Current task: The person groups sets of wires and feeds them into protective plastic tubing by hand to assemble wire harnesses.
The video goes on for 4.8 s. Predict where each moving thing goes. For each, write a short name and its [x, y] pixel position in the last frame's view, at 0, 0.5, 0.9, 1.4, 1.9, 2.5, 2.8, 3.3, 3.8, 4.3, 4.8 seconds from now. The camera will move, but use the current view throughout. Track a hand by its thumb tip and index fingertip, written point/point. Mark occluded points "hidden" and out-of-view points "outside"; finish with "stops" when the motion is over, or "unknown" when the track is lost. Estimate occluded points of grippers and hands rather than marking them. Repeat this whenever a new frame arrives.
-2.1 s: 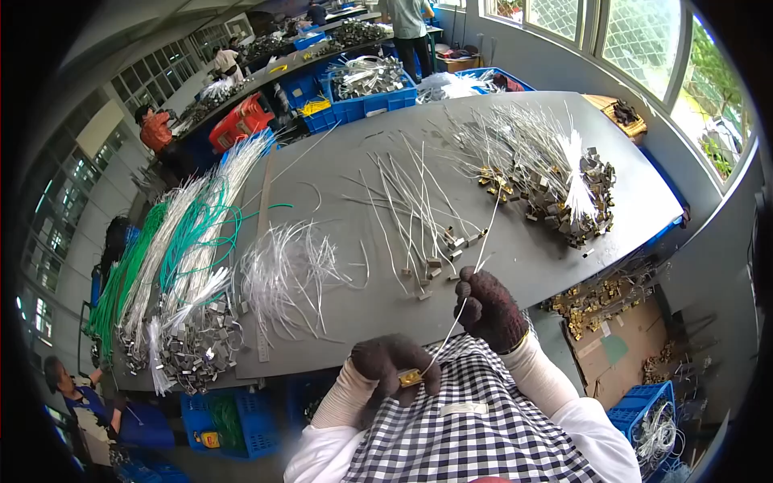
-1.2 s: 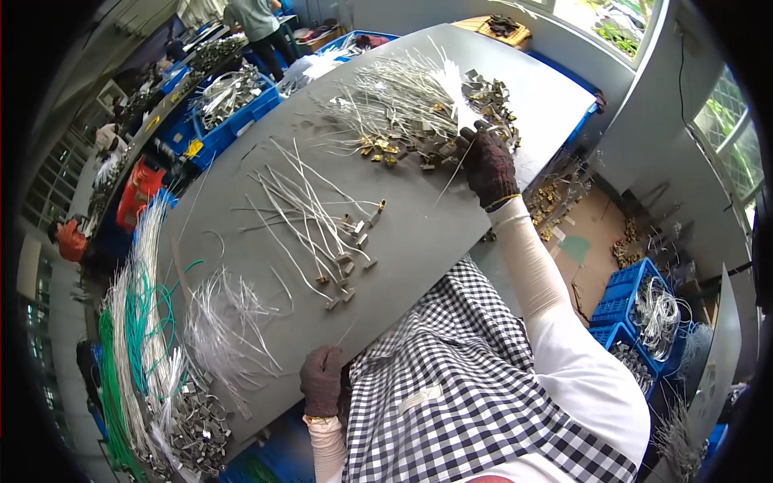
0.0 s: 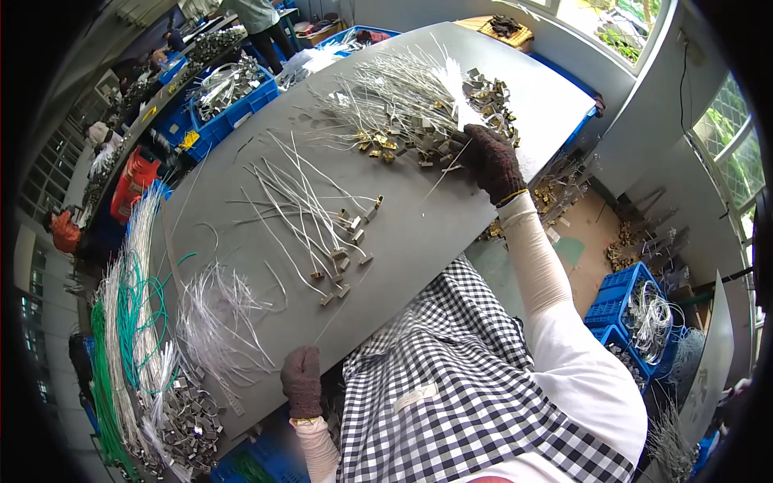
wire with brass clip: [396, 242] [399, 249] [363, 249] [333, 247] [303, 217] hidden hidden hidden hidden hidden hidden
clear plastic tube: [471, 140] [441, 153] [362, 217] [326, 222] [299, 213] hidden hidden hidden hidden hidden hidden
wire with brass clip: hidden hidden hidden hidden hidden hidden hidden hidden [336, 117] [381, 183] [362, 253]
clear plastic tube: hidden hidden hidden hidden [256, 300] [330, 325] [347, 290] [404, 231] [533, 206] [471, 182] [383, 208]
left hand: [312, 352]/[312, 350] [346, 349]/[349, 351] [353, 309]/[369, 306] [324, 309]/[354, 299] [291, 305]/[278, 304] [323, 340]/[315, 334] [328, 318]/[328, 303] [371, 225]/[371, 206] [373, 151]/[361, 153] [399, 267]/[398, 260] [381, 342]/[375, 330]
right hand: [475, 128]/[462, 126] [437, 159]/[424, 161] [359, 291]/[349, 273] [332, 289]/[328, 285] [344, 274]/[342, 262] [343, 308]/[325, 297] [374, 289]/[367, 282] [447, 247]/[443, 251] [517, 215]/[506, 220] [456, 235]/[446, 241] [373, 242]/[362, 252]

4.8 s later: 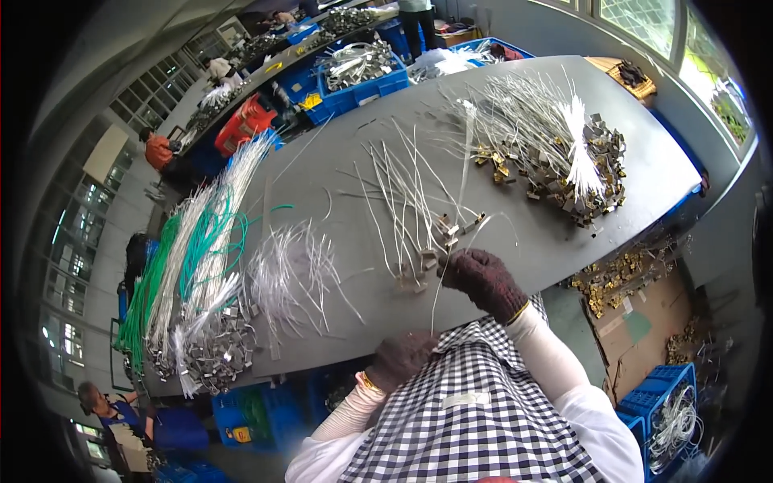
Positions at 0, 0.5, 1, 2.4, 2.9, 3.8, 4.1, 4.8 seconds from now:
wire with brass clip: [448, 260] [472, 254] [480, 248] [498, 244] [491, 212] [496, 213] [461, 196] [440, 174]
clear plastic tube: [481, 226] [564, 156] [579, 156] [554, 163] [511, 154] [512, 182] [465, 180] [442, 168]
left hand: [433, 346]/[432, 333] [398, 340]/[401, 344] [393, 335]/[398, 338] [423, 322]/[429, 330] [426, 299]/[442, 306] [397, 283]/[414, 276] [394, 273]/[404, 264] [395, 286]/[400, 294]
right hand: [462, 253]/[449, 259] [556, 168]/[550, 159] [591, 151]/[581, 145] [539, 165]/[525, 165] [463, 234]/[453, 236] [421, 283]/[415, 275] [416, 257]/[412, 255] [412, 315]/[409, 307]

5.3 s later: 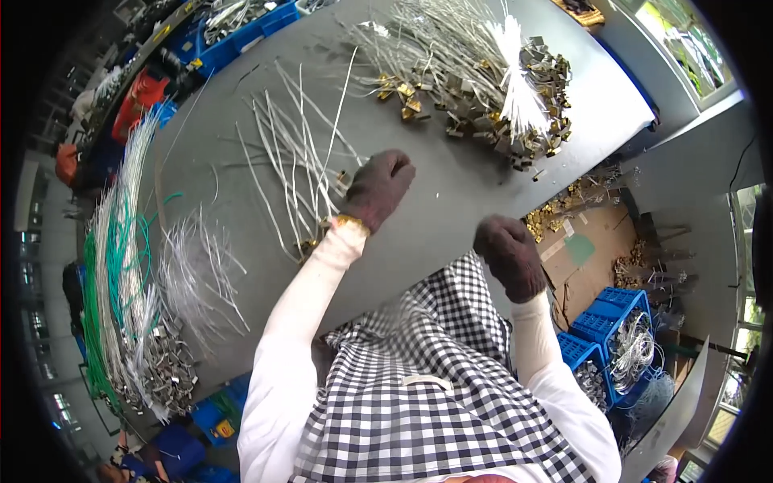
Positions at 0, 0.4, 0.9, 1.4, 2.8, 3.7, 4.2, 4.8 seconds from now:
wire with brass clip: hidden [426, 70] [401, 170] [387, 240] [417, 246] [412, 232] [370, 222] [376, 203]
clear plastic tube: [432, 258] [529, 230] [484, 201] [511, 162] [556, 172] [462, 155] [393, 150] [371, 123]
left hand: [409, 170]/[401, 159] [444, 110]/[425, 103] [378, 284]/[377, 269] [294, 326]/[298, 326] [295, 319]/[298, 323] [355, 303]/[362, 303] [341, 300]/[352, 287] [362, 301]/[382, 295]
right hand: [484, 233]/[479, 238] [507, 242]/[502, 244] [437, 218]/[421, 217] [487, 159]/[473, 158] [543, 171]/[532, 162] [392, 242]/[395, 225] [366, 218]/[356, 221] [340, 278]/[338, 279]

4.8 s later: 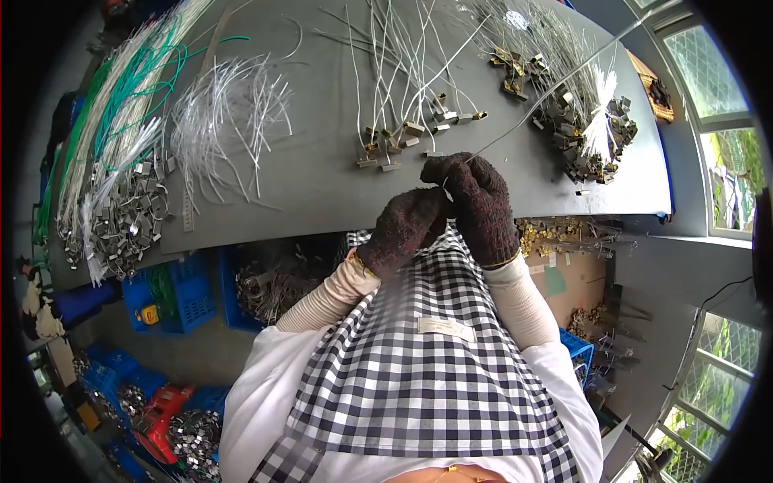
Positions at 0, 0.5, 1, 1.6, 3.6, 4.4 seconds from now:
wire with brass clip: [513, 128] [513, 144] [527, 149] [501, 161] hidden [464, 123]
clear plastic tube: [568, 77] [568, 112] [575, 107] [531, 147] hidden [480, 131]
left hand: [443, 203]/[449, 211] [433, 190]/[442, 214] [437, 211]/[438, 180] [442, 192]/[439, 164] [510, 98]/[500, 98] [432, 35]/[442, 40]
right hand: [458, 165]/[435, 170] [507, 134]/[486, 134] [480, 167]/[462, 173] [449, 187]/[445, 173] [568, 213]/[568, 209] [500, 184]/[483, 178]

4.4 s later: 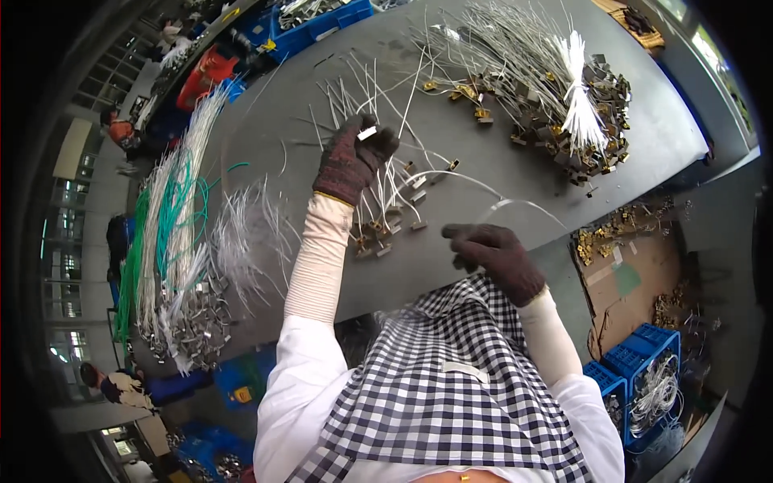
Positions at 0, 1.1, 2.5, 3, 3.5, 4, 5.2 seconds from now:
wire with brass clip: [374, 91] [408, 208] [420, 216] [414, 194] [407, 212] hidden hidden
clear plastic tube: [522, 202] [538, 100] [517, 115] [438, 131] [415, 172] hidden hidden
left hand: [358, 122]/[370, 120] [336, 301]/[339, 305] [350, 300]/[355, 307] [381, 275]/[390, 282] [353, 256]/[396, 266] [331, 233]/[330, 227] [486, 142]/[467, 128]
right hand: [468, 241]/[457, 238] [553, 90]/[541, 82] [503, 127]/[495, 119] [399, 224]/[392, 221] [392, 239]/[388, 223] [374, 210]/[382, 196] [533, 217]/[525, 217]

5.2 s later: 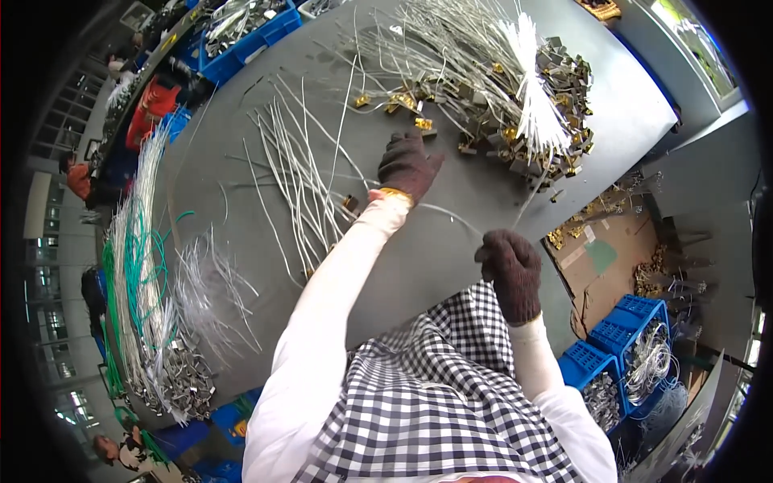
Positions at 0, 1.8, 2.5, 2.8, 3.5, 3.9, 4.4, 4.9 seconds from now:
wire with brass clip: [393, 103] [350, 250] [386, 240] [391, 240] [389, 230] [384, 226] [355, 244] [303, 231]
clear plastic tube: [529, 199] [478, 130] [520, 143] [521, 141] [520, 148] [504, 126] [431, 110] [296, 175]
left hand: [437, 153]/[414, 139] [304, 354]/[302, 352] [309, 342]/[306, 342] [312, 343]/[309, 343] [320, 347]/[319, 349] [332, 361]/[338, 360] [317, 340]/[325, 325] [317, 333]/[325, 319]
right hand: [494, 242]/[485, 241] [491, 107]/[484, 104] [535, 127]/[523, 118] [539, 128]/[526, 120] [511, 143]/[500, 132] [477, 135]/[478, 121] [405, 136]/[391, 142] [319, 314]/[305, 298]

